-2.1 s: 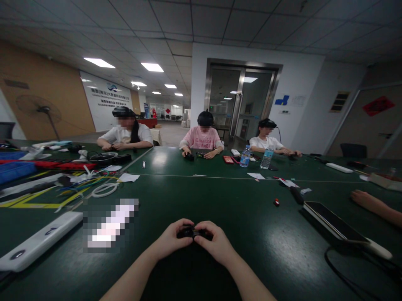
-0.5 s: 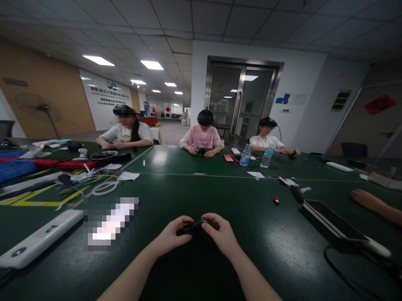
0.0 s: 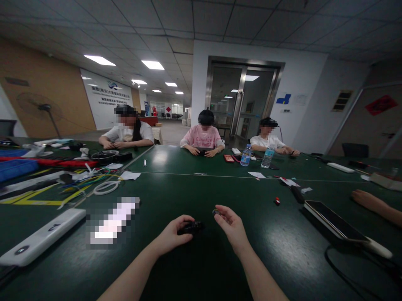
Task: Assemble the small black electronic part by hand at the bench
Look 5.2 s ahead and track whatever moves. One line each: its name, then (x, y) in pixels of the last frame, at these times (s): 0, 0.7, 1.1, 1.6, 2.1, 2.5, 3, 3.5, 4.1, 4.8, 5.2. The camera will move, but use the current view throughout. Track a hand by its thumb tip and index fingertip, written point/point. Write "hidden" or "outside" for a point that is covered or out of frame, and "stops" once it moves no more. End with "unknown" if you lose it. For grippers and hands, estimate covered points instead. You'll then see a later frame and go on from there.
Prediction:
tiny black and silver component: (214, 212) (222, 209) (210, 216) (197, 226) (197, 230) stops
right hand: (215, 215)/(215, 207) (224, 211)/(223, 204) (210, 219)/(209, 212) (199, 230)/(196, 224) (197, 239)/(194, 225) (200, 236)/(196, 223) (199, 236)/(196, 225) (199, 236)/(197, 221) (199, 236)/(196, 223) (198, 235)/(195, 228) (198, 237)/(196, 228)

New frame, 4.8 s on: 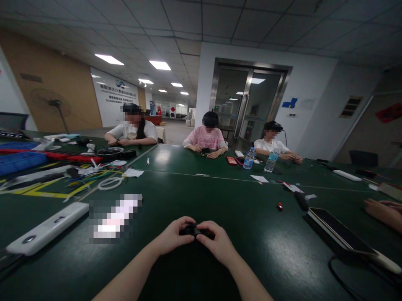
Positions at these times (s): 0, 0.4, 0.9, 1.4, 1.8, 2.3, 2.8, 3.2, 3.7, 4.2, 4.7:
tiny black and silver component: (197, 232) (198, 232) (198, 231) (197, 232) (197, 231) (211, 217) (221, 211) (221, 212) (211, 218) (199, 227) (197, 230)
right hand: (199, 237)/(196, 229) (198, 238)/(196, 229) (198, 238)/(196, 229) (198, 238)/(196, 230) (199, 236)/(196, 228) (211, 220)/(211, 212) (223, 213)/(222, 206) (223, 214)/(222, 207) (211, 222)/(210, 213) (201, 232)/(198, 224) (199, 239)/(196, 226)

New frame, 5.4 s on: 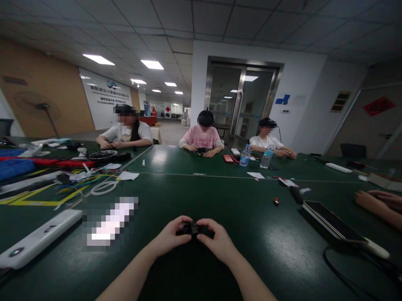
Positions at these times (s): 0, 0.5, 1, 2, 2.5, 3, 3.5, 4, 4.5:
tiny black and silver component: (195, 229) (197, 231) (196, 232) (196, 233) (195, 234) (195, 233) (202, 224) (216, 211) (222, 211)
right hand: (200, 237)/(196, 225) (202, 237)/(199, 225) (199, 240)/(198, 225) (197, 239)/(195, 230) (197, 240)/(195, 231) (197, 239)/(194, 231) (203, 229)/(201, 221) (217, 215)/(216, 206) (221, 212)/(221, 207)

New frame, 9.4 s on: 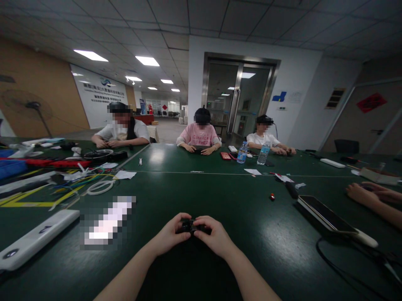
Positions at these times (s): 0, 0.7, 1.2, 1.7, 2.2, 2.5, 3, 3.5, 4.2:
tiny black and silver component: (193, 227) (194, 226) (194, 226) (193, 227) (193, 226) (193, 225) (196, 223) (204, 214) (214, 207)
right hand: (196, 234)/(193, 224) (196, 234)/(193, 224) (195, 234)/(193, 224) (194, 234)/(193, 224) (194, 233)/(192, 225) (194, 232)/(192, 226) (196, 229)/(194, 221) (205, 218)/(204, 209) (215, 210)/(214, 202)

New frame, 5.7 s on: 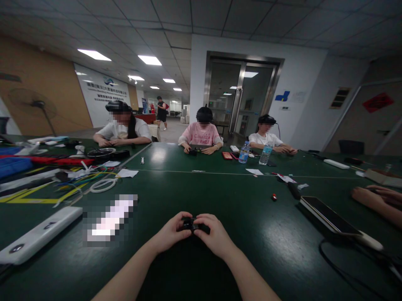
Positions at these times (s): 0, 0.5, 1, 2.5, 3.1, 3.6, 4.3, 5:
left hand: (192, 233)/(193, 218) (191, 232)/(192, 218) (192, 232)/(193, 217) (190, 234)/(192, 218) (188, 233)/(192, 219) (188, 234)/(191, 218) (187, 234)/(191, 219) (188, 233)/(184, 202)
right hand: (196, 232)/(193, 224) (197, 232)/(193, 223) (198, 231)/(196, 216) (197, 232)/(193, 223) (196, 234)/(193, 225) stops

